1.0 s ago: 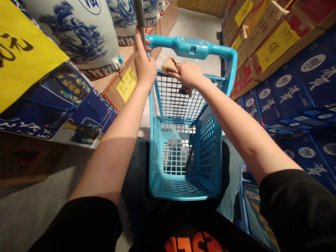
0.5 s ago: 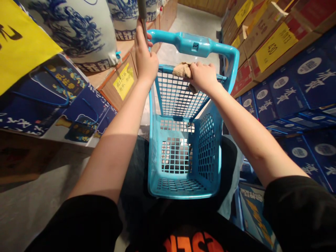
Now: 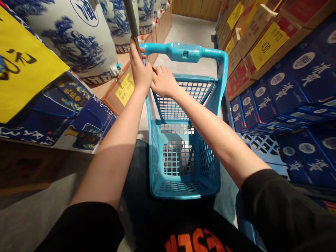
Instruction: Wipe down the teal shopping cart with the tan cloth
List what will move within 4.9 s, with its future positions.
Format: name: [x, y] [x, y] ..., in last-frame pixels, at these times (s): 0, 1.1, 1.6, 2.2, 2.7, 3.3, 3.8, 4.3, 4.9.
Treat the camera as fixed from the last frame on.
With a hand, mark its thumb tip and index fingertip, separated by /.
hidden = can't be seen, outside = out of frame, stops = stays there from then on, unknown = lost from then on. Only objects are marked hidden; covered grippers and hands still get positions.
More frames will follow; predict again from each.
tan cloth: [154, 72] [165, 76] [188, 76] [158, 81] [160, 91] [164, 88] [184, 99] [160, 89] [186, 85]
teal shopping cart: [184, 128] [184, 128] [185, 127] [187, 135] [190, 146] [185, 139] [185, 140] [184, 140] [180, 139]
left hand: [145, 69]/[135, 37] [142, 67]/[132, 38] [152, 66]/[138, 36] [140, 57]/[142, 51] [143, 64]/[141, 52] [147, 70]/[141, 54] [147, 67]/[136, 47] [145, 67]/[132, 47] [148, 68]/[135, 49]
right hand: [149, 79]/[152, 74] [167, 81]/[165, 80] [182, 81]/[185, 81] [163, 85]/[158, 86] [165, 94]/[160, 93] [167, 94]/[165, 91] [182, 89]/[182, 91] [162, 93]/[159, 92] [190, 92]/[186, 90]

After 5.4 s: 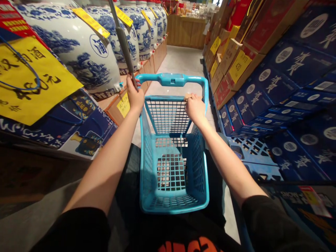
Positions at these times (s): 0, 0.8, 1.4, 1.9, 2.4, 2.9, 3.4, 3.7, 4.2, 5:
tan cloth: [188, 97] [185, 99] [179, 100] [179, 99] [189, 100] [164, 98] [185, 98] [162, 97] [191, 100] [164, 98]
right hand: [188, 103]/[185, 101] [187, 105]/[181, 104] [178, 99]/[177, 100] [179, 100]/[178, 99] [189, 101]/[188, 100] [166, 98]/[160, 98] [185, 99]/[185, 99] [163, 98]/[159, 100] [190, 100]/[189, 99] [164, 99]/[159, 100]

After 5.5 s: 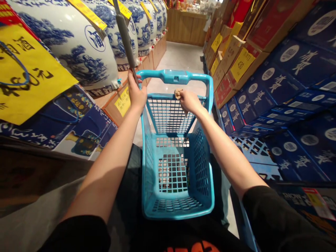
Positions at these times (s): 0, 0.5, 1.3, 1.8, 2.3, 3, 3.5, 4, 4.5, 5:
tan cloth: [178, 96] [165, 97] [147, 97] [151, 101] [148, 99] [166, 99] [157, 96] [190, 101] [149, 98] [188, 99]
teal shopping cart: [176, 142] [175, 142] [176, 143] [177, 143] [175, 142] [177, 143] [174, 144] [173, 143] [169, 144] [174, 140]
left hand: [146, 83]/[135, 67] [142, 82]/[132, 67] [139, 82]/[135, 72] [143, 83]/[136, 70] [142, 83]/[135, 70] [142, 81]/[136, 68] [142, 84]/[135, 69] [144, 84]/[134, 68] [141, 85]/[130, 67] [144, 81]/[133, 65]
right hand: [182, 99]/[176, 99] [165, 101]/[164, 99] [148, 103]/[149, 96] [153, 103]/[151, 103] [153, 102]/[151, 101] [170, 95]/[166, 97] [158, 97]/[156, 95] [196, 101]/[194, 100] [153, 99]/[152, 98] [192, 102]/[189, 98]

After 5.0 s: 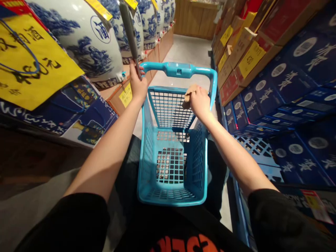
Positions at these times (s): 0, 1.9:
left hand: [146, 75]/[137, 58] [167, 91]/[167, 88]
right hand: [194, 97]/[191, 93] [176, 93]/[185, 95]

